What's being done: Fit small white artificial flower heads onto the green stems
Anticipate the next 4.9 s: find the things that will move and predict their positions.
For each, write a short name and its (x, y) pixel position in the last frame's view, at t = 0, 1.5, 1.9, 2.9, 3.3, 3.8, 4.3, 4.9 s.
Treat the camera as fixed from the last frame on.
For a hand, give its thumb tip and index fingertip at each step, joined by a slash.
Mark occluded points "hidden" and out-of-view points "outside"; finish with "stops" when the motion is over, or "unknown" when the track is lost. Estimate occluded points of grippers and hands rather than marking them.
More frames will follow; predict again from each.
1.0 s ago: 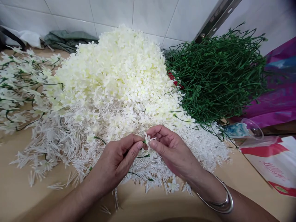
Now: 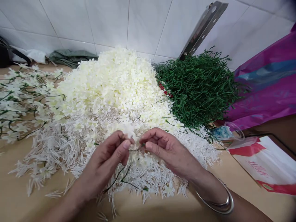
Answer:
green plastic stem: (132, 150) (111, 134) (110, 137) (95, 146) (90, 146) stops
white flower head: (128, 133) (93, 140) (91, 146) (82, 143) (75, 143) (78, 144) stops
white plastic stamen: hidden (164, 110) (129, 137) (140, 124) (132, 127) (128, 132) (124, 135) (126, 134)
left hand: (131, 139)/(131, 148) (113, 132)/(120, 127) (128, 140)/(129, 136) (126, 132)/(119, 130) (124, 130)/(118, 130) (126, 133)/(122, 135) (124, 131)/(122, 131) (124, 131)/(121, 130)
right hand: (143, 144)/(144, 141) (162, 110)/(161, 112) (130, 135)/(134, 138) (137, 127)/(141, 125) (130, 130)/(135, 130) (132, 133)/(131, 139) (128, 137)/(125, 145) (129, 134)/(127, 141)

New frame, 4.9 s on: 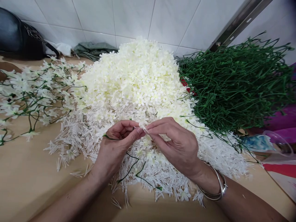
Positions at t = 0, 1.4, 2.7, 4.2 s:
green plastic stem: (111, 138) (115, 142) (132, 125) (130, 153)
white flower head: (100, 133) (101, 140) (111, 133) hidden
white flower head: (142, 128) (145, 129) (158, 124) (150, 135)
white plastic stamen: (145, 130) (148, 129) (162, 121) (151, 134)
left hand: (143, 127)/(138, 125) (146, 130)/(142, 129) (140, 125)/(142, 124) (143, 139)/(145, 144)
right hand: (148, 131)/(146, 137) (149, 131)/(148, 136) (156, 121)/(155, 121) (144, 142)/(149, 138)

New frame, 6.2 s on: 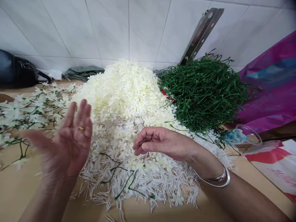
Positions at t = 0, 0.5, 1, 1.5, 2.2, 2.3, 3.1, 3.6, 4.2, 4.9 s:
green plastic stem: hidden hidden hidden hidden (121, 120) (123, 121) (133, 135) (132, 139) (131, 140) hidden
white plastic stamen: hidden hidden hidden hidden hidden (150, 130) (148, 115) (139, 126) (138, 128) (164, 110)
left hand: (32, 109)/(75, 100) (151, 187)/(158, 156) (170, 193)/(175, 164) (166, 172)/(165, 156) (125, 120)/(124, 121) (124, 119)/(125, 121) (137, 128)/(135, 124) (136, 129)/(135, 127) (136, 128)/(135, 131) (134, 124)/(139, 121)

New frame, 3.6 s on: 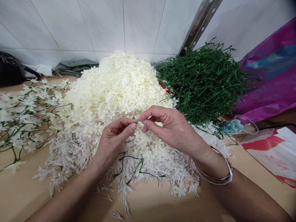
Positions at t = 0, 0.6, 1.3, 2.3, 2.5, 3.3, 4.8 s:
green plastic stem: (133, 135) (132, 137) hidden hidden hidden hidden (112, 146)
white flower head: hidden hidden (139, 117) (149, 147) (149, 151) (154, 131) (139, 130)
white plastic stamen: (140, 122) (139, 124) (166, 104) (155, 147) (152, 150) (160, 127) (141, 129)
left hand: (137, 125)/(136, 123) (137, 124)/(136, 127) (134, 120)/(139, 116) (155, 150)/(140, 140) (158, 159)/(144, 144) (128, 140)/(126, 138) (123, 133)/(125, 133)
right hand: (143, 121)/(138, 123) (135, 126)/(135, 126) (162, 105)/(165, 109) (157, 146)/(161, 157) (156, 147)/(160, 162) (149, 130)/(156, 129) (137, 131)/(140, 133)

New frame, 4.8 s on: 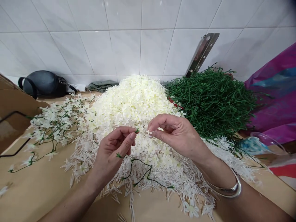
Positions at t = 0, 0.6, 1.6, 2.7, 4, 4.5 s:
green plastic stem: (127, 143) (130, 142) (130, 149) (131, 150) (125, 133) (125, 133)
white flower head: (149, 131) (144, 134) (138, 138) (139, 138) hidden hidden
white plastic stamen: (150, 130) (145, 132) (139, 136) (140, 137) hidden hidden
left hand: (136, 133)/(138, 135) (136, 137)/(137, 138) (136, 139)/(136, 144) (137, 138)/(138, 142) (128, 133)/(127, 122) (152, 158)/(154, 153)
right hand: (148, 132)/(150, 133) (139, 133)/(143, 134) (135, 138)/(139, 139) (136, 137)/(141, 139) (152, 129)/(150, 130) (172, 113)/(168, 116)

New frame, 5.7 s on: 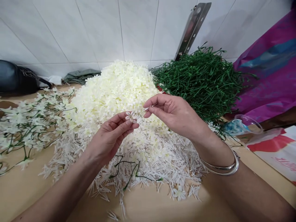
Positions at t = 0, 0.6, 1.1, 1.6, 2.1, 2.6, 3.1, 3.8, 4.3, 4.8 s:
green plastic stem: (107, 130) (107, 130) (107, 130) (107, 130) (107, 130) (107, 130) (107, 136) (117, 123) (154, 126) (153, 129)
white flower head: hidden hidden hidden hidden hidden hidden hidden (108, 105) (157, 106) (154, 110)
white flower head: (131, 117) (133, 125) (131, 123) (130, 121) (130, 121) (137, 114) (146, 106) (143, 143) (154, 138) (159, 135)
white plastic stamen: (148, 109) (148, 107) (137, 120) (131, 121) (131, 120) (138, 113) (147, 105) (145, 140) (156, 137) (161, 134)
left hand: (137, 122)/(131, 116) (132, 129)/(139, 118) (135, 123)/(137, 115) (133, 122)/(133, 111) (131, 123)/(133, 110) (132, 130)/(136, 105) (112, 124)/(109, 122) (121, 111)/(116, 118) (136, 123)/(129, 116) (155, 146)/(171, 144)
right hand: (148, 108)/(144, 109) (142, 111)/(145, 111) (135, 121)/(135, 124) (133, 121)/(131, 125) (133, 122)/(129, 125) (133, 121)/(131, 126) (146, 109)/(150, 111) (141, 142)/(138, 129) (149, 143)/(148, 132) (153, 147)/(150, 134)

